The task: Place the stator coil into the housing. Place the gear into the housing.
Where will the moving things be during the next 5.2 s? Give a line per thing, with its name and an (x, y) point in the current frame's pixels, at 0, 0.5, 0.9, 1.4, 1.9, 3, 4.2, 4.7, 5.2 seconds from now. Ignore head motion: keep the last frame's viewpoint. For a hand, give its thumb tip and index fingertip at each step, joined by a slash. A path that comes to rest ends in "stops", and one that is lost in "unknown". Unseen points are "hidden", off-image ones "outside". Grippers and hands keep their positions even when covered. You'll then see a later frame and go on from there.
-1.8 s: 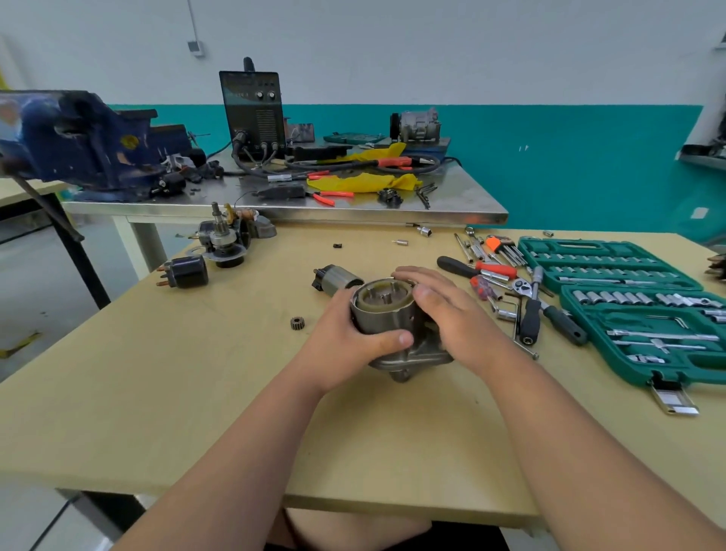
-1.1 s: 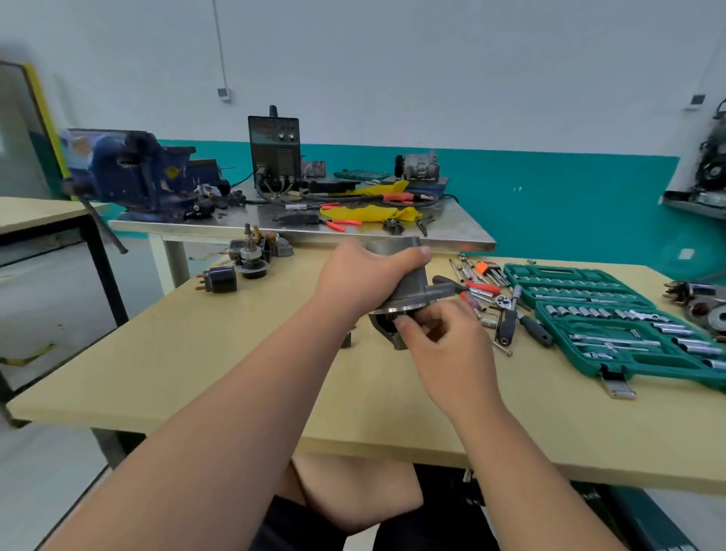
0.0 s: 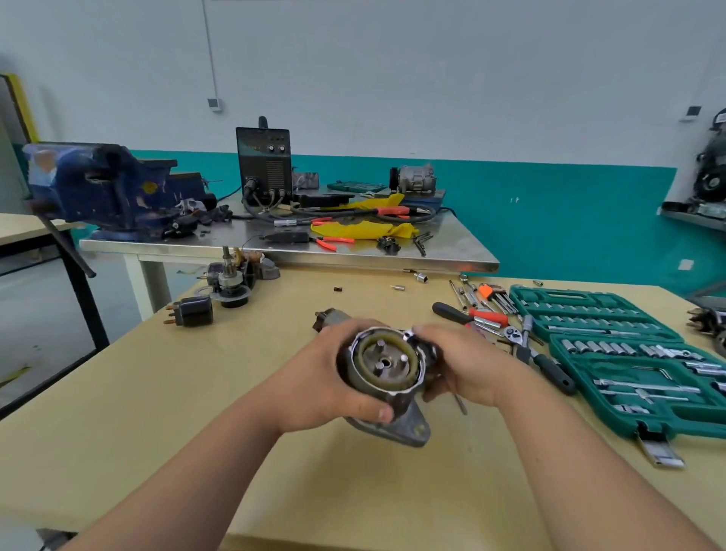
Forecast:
grey metal starter housing: (388, 386) (389, 372) (393, 385) (392, 385) (390, 345) (327, 355) (351, 377) (350, 387) (348, 417)
tan ring gear with pinion shaft: (383, 359) (374, 345) (379, 367) (383, 369) (383, 369) (361, 382) (363, 275) (341, 294) (339, 347)
left hand: (392, 411)/(397, 337) (405, 390)/(376, 325) (411, 408)/(378, 337) (414, 407)/(380, 338) (367, 303)/(403, 327) (346, 360)/(308, 297) (363, 376)/(332, 319) (380, 383)/(334, 321) (370, 382)/(347, 335)
right hand: (407, 334)/(397, 353) (432, 368)/(417, 367) (433, 384)/(424, 387) (403, 378)/(401, 354) (438, 327)/(423, 319) (381, 323)/(378, 322) (339, 282)/(357, 240) (326, 322)/(334, 258) (302, 378)/(318, 306)

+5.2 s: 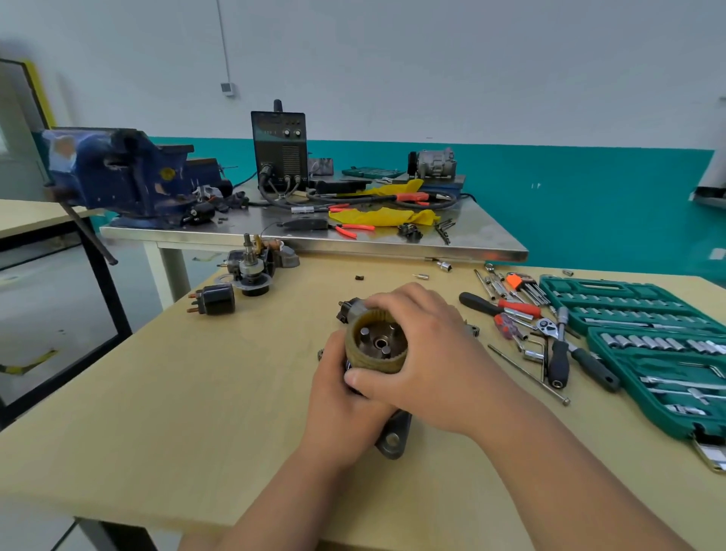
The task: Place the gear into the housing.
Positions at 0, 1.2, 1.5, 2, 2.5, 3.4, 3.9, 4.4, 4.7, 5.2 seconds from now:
grey metal starter housing: (388, 415) (348, 378) (357, 384) (361, 385) (381, 394) (397, 400) (412, 395) (419, 401) (412, 398) (405, 388)
tan ring gear with pinion shaft: (379, 341) (291, 322) (308, 327) (314, 329) (335, 332) (361, 332) (377, 329) (388, 330) (381, 327) (373, 317)
pale plastic fork lever: hidden hidden hidden (375, 323) (402, 304) (463, 311) (440, 312) (434, 341) (425, 343) (419, 336)
left hand: (409, 378)/(385, 328) (315, 331)/(309, 311) (334, 342)/(324, 314) (343, 348)/(330, 318) (363, 355)/(351, 317) (398, 358)/(374, 311) (416, 355)/(387, 309) (427, 354)/(400, 308) (416, 347)/(395, 309) (399, 322)/(388, 314)
right hand: (342, 374)/(354, 297) (394, 324)/(396, 318) (389, 323)/(385, 328) (380, 321)/(369, 322) (409, 304)/(393, 269) (466, 278)/(429, 272) (456, 299)/(455, 315) (445, 306)/(452, 354) (436, 327)/(436, 361) (432, 336)/(423, 323)

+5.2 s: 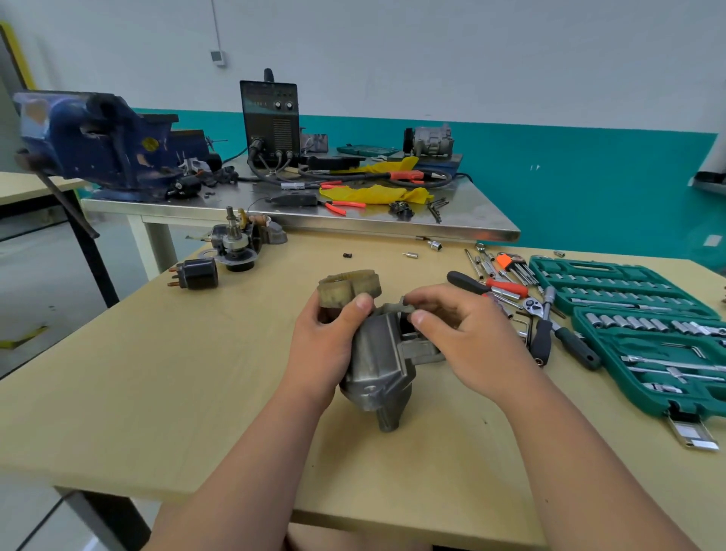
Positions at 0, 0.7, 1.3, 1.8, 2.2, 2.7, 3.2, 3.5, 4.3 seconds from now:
grey metal starter housing: (379, 361) (393, 374) (400, 388) (403, 399) (412, 399) (413, 406) (410, 402) (410, 397) (409, 388)
tan ring gear with pinion shaft: (348, 290) (382, 305) (388, 325) (388, 339) (397, 342) (411, 353) (406, 364) (399, 360) (395, 369)
pale plastic fork lever: (396, 309) (424, 333) (436, 357) (440, 370) (457, 383) hidden hidden hidden (448, 383)
left hand: (374, 294)/(365, 287) (407, 325)/(400, 297) (408, 340)/(391, 287) (409, 358)/(396, 312) (416, 359)/(408, 310) (442, 418)/(393, 297) (439, 423)/(396, 304) (433, 414)/(393, 307) (429, 422)/(397, 321)
right hand: (410, 310)/(400, 296) (434, 329)/(425, 325) (446, 356)/(434, 348) (450, 370)/(435, 353) (458, 346)/(444, 334) (379, 373)/(369, 324) (395, 342)/(383, 313) (393, 336)/(378, 306) (451, 385)/(440, 396)

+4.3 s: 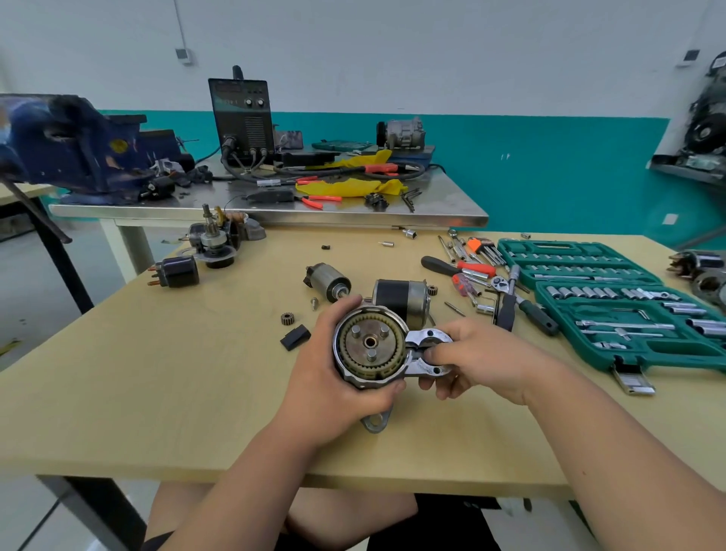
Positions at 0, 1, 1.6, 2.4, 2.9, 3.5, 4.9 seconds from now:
grey metal starter housing: (383, 358) (376, 349) (380, 345) (380, 336) (369, 341) (371, 345) (355, 249)
tan ring gear with pinion shaft: (370, 342) (370, 327) (366, 324) (369, 310) (351, 324) (354, 329) hidden
pale plastic fork lever: (417, 350) hidden (412, 337) (414, 329) (408, 337) (412, 341) hidden
left hand: (401, 384)/(368, 297) (400, 366)/(369, 286) (395, 366)/(364, 290) (397, 349)/(369, 282) (381, 360)/(352, 288) (385, 366)/(354, 294) (397, 293)/(391, 278)
right hand: (422, 354)/(412, 364) (372, 323)/(374, 323) (415, 344)/(409, 349) (409, 285)/(397, 280) (426, 303)/(399, 308) (421, 314)/(397, 317) (424, 258)/(379, 264)

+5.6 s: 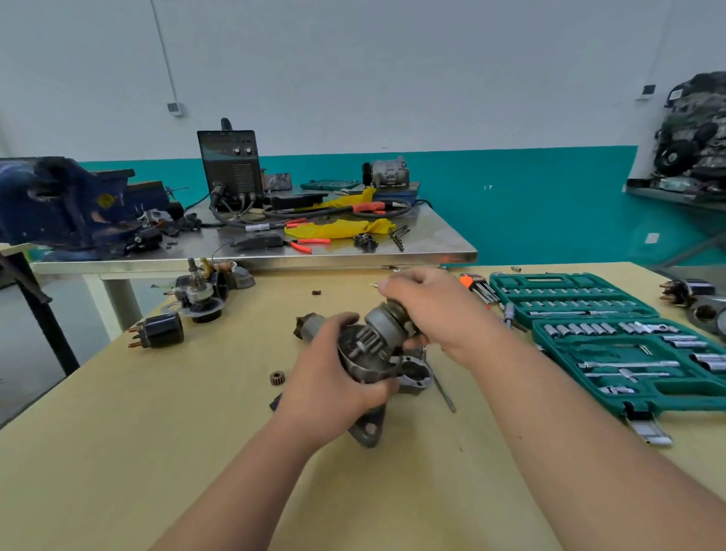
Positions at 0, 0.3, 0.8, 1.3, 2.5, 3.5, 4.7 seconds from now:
grey metal starter housing: (377, 381) (377, 402) (371, 397) (376, 394) (385, 397) (387, 395) (396, 406)
tan ring gear with pinion shaft: (383, 327) (352, 329) (337, 323) (348, 321) (358, 316) (376, 330) (387, 353)
pale plastic fork lever: hidden hidden (386, 326) (392, 329) (406, 341) (411, 349) hidden
left hand: (402, 388)/(368, 316) (391, 352)/(372, 325) (371, 339)/(365, 323) (380, 338)/(382, 327) (381, 329)/(385, 325) (401, 350)/(382, 319) (418, 405)/(390, 338)
right hand: (375, 282)/(379, 289) (328, 303)/(345, 295) (410, 276)/(391, 271) (392, 329)/(381, 318) (421, 344)/(408, 324) (410, 348)/(409, 340) (371, 366)/(357, 321)

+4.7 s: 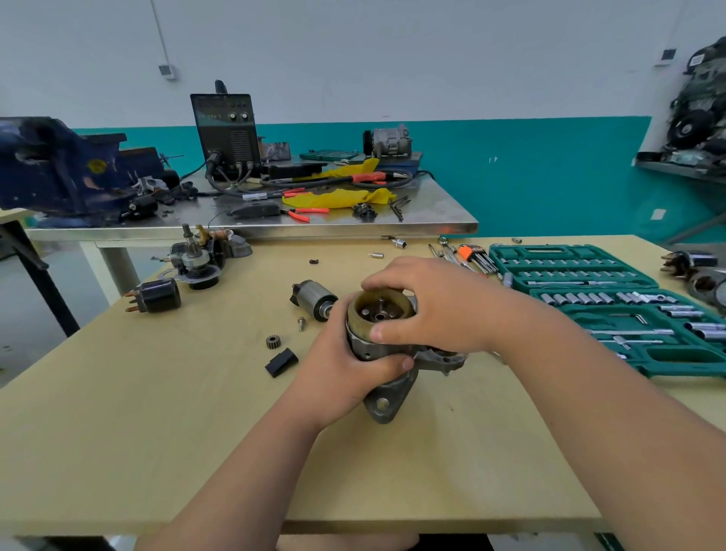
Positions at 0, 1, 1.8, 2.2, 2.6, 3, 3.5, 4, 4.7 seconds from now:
grey metal starter housing: (388, 366) (391, 374) (381, 346) (381, 343) (389, 349) (375, 348) (342, 327) (310, 357) (252, 307)
tan ring gear with pinion shaft: (380, 315) (379, 365) (371, 315) (371, 310) (380, 316) (357, 309) (340, 352) (300, 317) (237, 282)
pale plastic fork lever: hidden (426, 367) (412, 332) (412, 329) hidden hidden hidden hidden hidden
black and silver cylindrical stator: (397, 315) (397, 315) (397, 315) (397, 315) (397, 315) (397, 315) (397, 315) (397, 315) (384, 305)
left hand: (409, 365)/(384, 300) (414, 406)/(381, 320) (399, 349)/(367, 290) (403, 344)/(368, 288) (406, 347)/(368, 296) (392, 329)/(357, 317) (369, 262)/(324, 292) (337, 318)/(286, 325) (269, 283)/(222, 273)
right hand: (363, 326)/(350, 283) (428, 367)/(420, 377) (416, 336)/(417, 349) (416, 332)/(414, 347) (418, 292)/(411, 297) (381, 286)/(368, 290) (351, 251)/(354, 282) (357, 280)/(343, 293) (346, 302)/(359, 287)

